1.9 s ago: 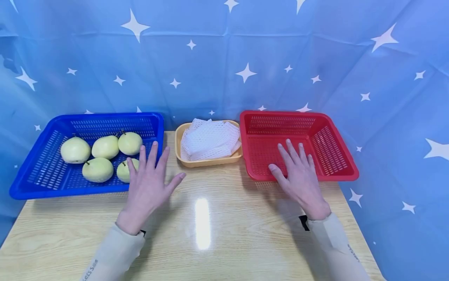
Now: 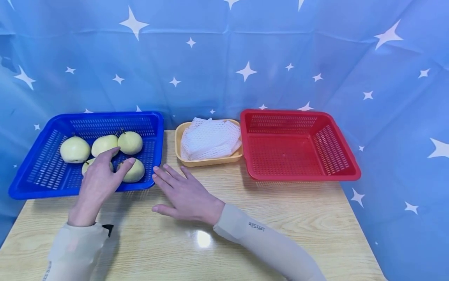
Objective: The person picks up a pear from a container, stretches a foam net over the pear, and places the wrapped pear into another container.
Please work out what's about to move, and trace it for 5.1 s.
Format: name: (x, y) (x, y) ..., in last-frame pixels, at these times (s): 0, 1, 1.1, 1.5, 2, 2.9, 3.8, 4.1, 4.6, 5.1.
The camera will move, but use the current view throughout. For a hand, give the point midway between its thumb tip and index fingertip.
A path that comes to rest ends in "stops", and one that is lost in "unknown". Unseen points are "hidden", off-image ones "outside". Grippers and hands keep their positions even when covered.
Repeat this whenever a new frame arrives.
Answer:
pale green pear: (132, 170) (133, 169) (133, 169) (133, 169) (131, 165) (148, 153) (207, 188) (211, 192) stops
left hand: (130, 153) (141, 165) (140, 165) (139, 165) (136, 162) (156, 152) (215, 188) (218, 192) (219, 193) (204, 171)

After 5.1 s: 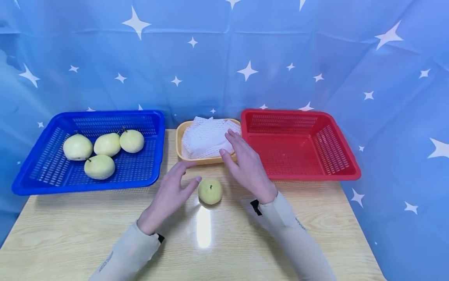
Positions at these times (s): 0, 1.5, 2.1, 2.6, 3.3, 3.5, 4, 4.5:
white foam net: (209, 143) (209, 144) (210, 150) (213, 166) (219, 161) (221, 162) (215, 165) (219, 181)
left hand: (204, 170) (194, 149) (192, 151) (193, 150) (198, 153) (202, 159) (198, 157) (209, 163)
right hand: (229, 143) (231, 152) (242, 146) (242, 154) (243, 153) (245, 153) (240, 175) (235, 183)

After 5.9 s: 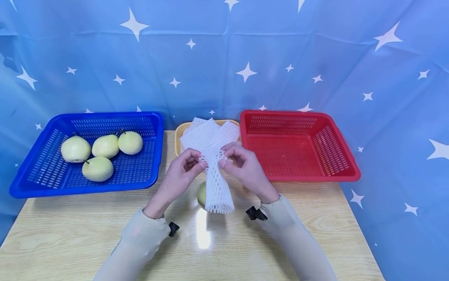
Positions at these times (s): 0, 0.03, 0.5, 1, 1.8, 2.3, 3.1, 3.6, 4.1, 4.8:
white foam net: (217, 183) (218, 183) (220, 157) (221, 166) (210, 181) (209, 184) (209, 192) stops
left hand: (210, 162) (210, 162) (204, 155) (203, 152) (206, 160) (205, 171) (206, 178) (206, 180) (203, 183) (200, 188)
right hand: (226, 162) (228, 160) (237, 144) (226, 152) (219, 167) (221, 171) (223, 176) (223, 179) (224, 180) (227, 184)

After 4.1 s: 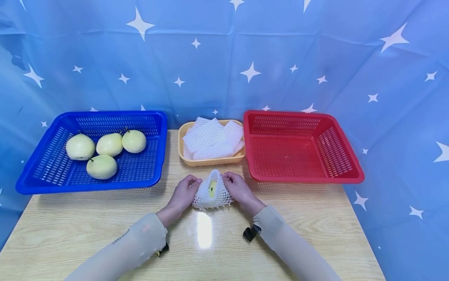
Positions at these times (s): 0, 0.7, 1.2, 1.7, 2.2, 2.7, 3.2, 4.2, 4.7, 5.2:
pale green pear: (213, 191) (213, 191) (213, 191) (213, 191) (213, 191) (212, 192) (213, 192) (207, 181) stops
white foam net: (212, 192) (212, 191) (212, 193) (212, 194) (212, 194) (212, 193) (213, 192) (206, 183) stops
left hand: (206, 182) (203, 188) (202, 186) (203, 186) (204, 189) (215, 190) (216, 193) (209, 176) (209, 172) (210, 171)
right hand: (226, 180) (230, 184) (230, 185) (231, 185) (234, 186) (223, 193) (222, 194) (230, 191) (230, 195) (232, 191)

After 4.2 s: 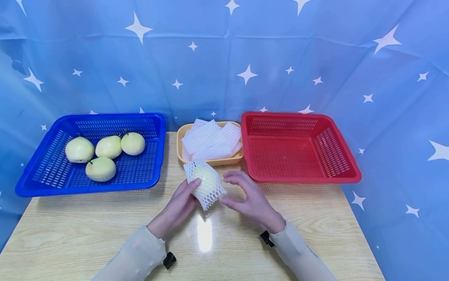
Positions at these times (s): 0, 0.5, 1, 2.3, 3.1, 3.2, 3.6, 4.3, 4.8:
pale green pear: (205, 182) (206, 182) (206, 180) (226, 181) (286, 142) (293, 137) (302, 126) (306, 140) (305, 142)
white foam net: (205, 184) (206, 185) (206, 181) (226, 182) (287, 141) (293, 136) (302, 127) (306, 140) (305, 142)
left hand: (208, 177) (207, 173) (208, 172) (205, 168) (259, 188) (263, 191) (266, 193) (267, 194) unknown
right hand: (228, 192) (228, 195) (230, 191) (234, 169) (290, 134) (294, 129) (302, 124) (306, 140) (304, 146)

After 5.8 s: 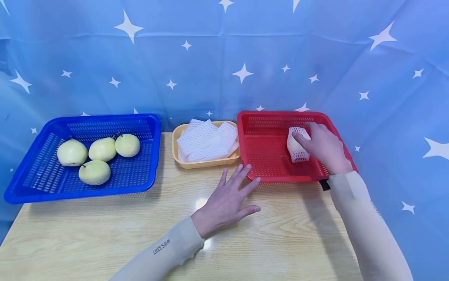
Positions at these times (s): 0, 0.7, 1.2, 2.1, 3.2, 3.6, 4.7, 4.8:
left hand: (266, 194) (257, 189) (215, 172) (133, 158) (79, 153) (89, 163) (98, 167) (95, 164)
right hand: (303, 132) (291, 139) (268, 159) (178, 197) unknown

